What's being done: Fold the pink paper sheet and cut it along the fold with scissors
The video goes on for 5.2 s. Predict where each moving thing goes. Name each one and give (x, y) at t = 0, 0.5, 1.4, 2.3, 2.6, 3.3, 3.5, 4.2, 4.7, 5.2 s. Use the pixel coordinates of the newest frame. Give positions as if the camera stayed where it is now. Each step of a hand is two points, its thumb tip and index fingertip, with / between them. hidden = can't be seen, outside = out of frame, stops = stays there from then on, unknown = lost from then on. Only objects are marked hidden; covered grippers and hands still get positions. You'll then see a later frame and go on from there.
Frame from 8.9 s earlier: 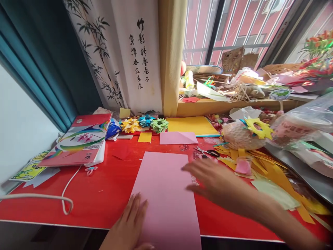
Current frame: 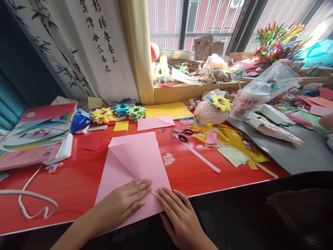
pink paper sheet: (134, 165) (136, 166) (140, 164) (141, 159) (138, 162) (123, 166) (138, 153) (144, 145) (146, 142) (132, 113)
black-handled scissors: (182, 134) (182, 134) (182, 134) (180, 133) (179, 131) (178, 125) (177, 129) (178, 129) (186, 123) (171, 139)
left hand: (140, 204)/(153, 187) (115, 168)/(119, 154) (113, 168)/(113, 153) (121, 172)/(140, 173) (116, 166)/(127, 157) (115, 150)/(118, 143) (126, 137)/(131, 133) (133, 134)/(134, 133) (134, 140)/(137, 138) (115, 124)/(114, 117)
right hand: (165, 209)/(156, 196) (166, 210)/(156, 197) (190, 228)/(180, 217) (183, 136)/(183, 135) (182, 133)/(180, 131) (176, 126)/(174, 121) (173, 129)/(173, 126) (171, 131)/(174, 126) (179, 124)/(182, 120) (165, 141)/(162, 142)

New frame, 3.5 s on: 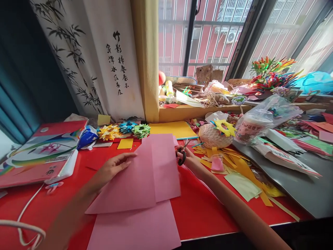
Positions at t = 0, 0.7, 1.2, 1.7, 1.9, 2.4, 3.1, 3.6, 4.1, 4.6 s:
pink paper sheet: (142, 177) (148, 168) (150, 164) (139, 134) (142, 132) (146, 136) (146, 136) (145, 135) (144, 135) (151, 165)
black-handled scissors: (183, 153) (182, 153) (190, 147) (175, 163) (171, 166) (170, 167) (170, 167) (169, 166) (168, 166) (183, 153)
left hand: (131, 160)/(136, 154) (138, 156)/(139, 154) (138, 161)/(141, 158) (122, 146)/(122, 137) (124, 148)/(124, 139) (129, 151)/(129, 142) (128, 151)/(129, 142) (128, 151)/(128, 142) (127, 150)/(126, 140) (139, 163)/(141, 156)
right hand: (178, 153)/(178, 149) (176, 155)/(178, 149) (184, 148)/(187, 142) (170, 166)/(167, 165) (168, 170)/(164, 167) (167, 171)/(162, 168) (166, 171)/(162, 169) (166, 172)/(166, 174) (166, 171)/(164, 172) (182, 149)/(178, 150)

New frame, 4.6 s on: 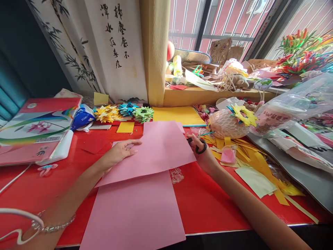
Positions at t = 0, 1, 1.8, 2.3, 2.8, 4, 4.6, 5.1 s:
pink paper sheet: (153, 153) (142, 121) (152, 124) (152, 130) (152, 129) (150, 135) (153, 141) (153, 142)
black-handled scissors: (195, 142) (181, 159) (178, 162) stops
left hand: (140, 150)/(142, 142) (126, 136)/(127, 133) (133, 141)/(135, 137) (134, 142)/(136, 137) (135, 143)/(136, 137) (135, 144)/(136, 141) (137, 147)/(139, 142) (139, 149)/(139, 147)
right hand: (192, 137)/(186, 138) (174, 164)/(169, 160) (170, 166)/(166, 165) (168, 162)/(167, 166) (167, 162)/(175, 170) (168, 161)/(176, 171) (168, 162)/(174, 175) (168, 161)/(175, 175)

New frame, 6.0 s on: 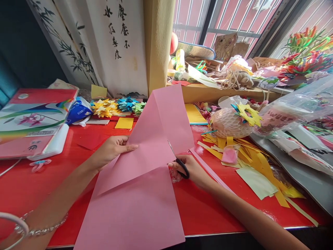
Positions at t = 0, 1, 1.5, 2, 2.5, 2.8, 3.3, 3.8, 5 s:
pink paper sheet: (153, 140) (154, 148) (149, 143) (155, 168) (149, 156) (150, 149) (154, 153) (155, 157) (154, 158)
black-handled scissors: (177, 160) (177, 157) (205, 139) (193, 142) (187, 153) (181, 159) stops
left hand: (137, 147)/(139, 144) (142, 150)/(145, 147) (139, 147)/(142, 142) (145, 161)/(151, 155) (145, 151)/(146, 145) (139, 145)/(141, 141) (145, 150)/(148, 142) (148, 152)/(151, 146) (148, 152)/(151, 147)
right hand: (169, 163)/(174, 172) (169, 160)/(175, 169) (195, 136)/(191, 136) (186, 148)/(184, 144) (178, 154)/(173, 154) (173, 162)/(178, 173) (171, 165)/(180, 175) (170, 162)/(181, 172) (168, 164)/(182, 169)

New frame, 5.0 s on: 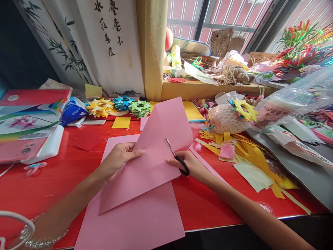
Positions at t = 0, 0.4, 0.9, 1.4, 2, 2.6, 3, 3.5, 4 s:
pink paper sheet: (152, 156) (152, 156) (153, 161) (149, 156) (148, 166) (141, 176) (143, 179) (150, 185) (149, 184)
black-handled scissors: (176, 157) (175, 157) (176, 156) (177, 154) (192, 141) (197, 138) (175, 161) (172, 167) (171, 166)
left hand: (145, 151)/(149, 146) (145, 151)/(149, 146) (147, 155)/(151, 151) (144, 150)/(147, 145) (144, 158)/(149, 150) (143, 151)/(145, 147) (144, 150)/(147, 144) (150, 156)/(155, 149) (150, 157)/(155, 149)
right hand: (166, 162)/(180, 166) (165, 162)/(178, 167) (167, 159)/(178, 167) (170, 154)/(174, 163) (181, 145)/(179, 140) (186, 139)/(183, 133) (169, 165)/(172, 177) (162, 172)/(173, 180) (162, 171)/(172, 177)

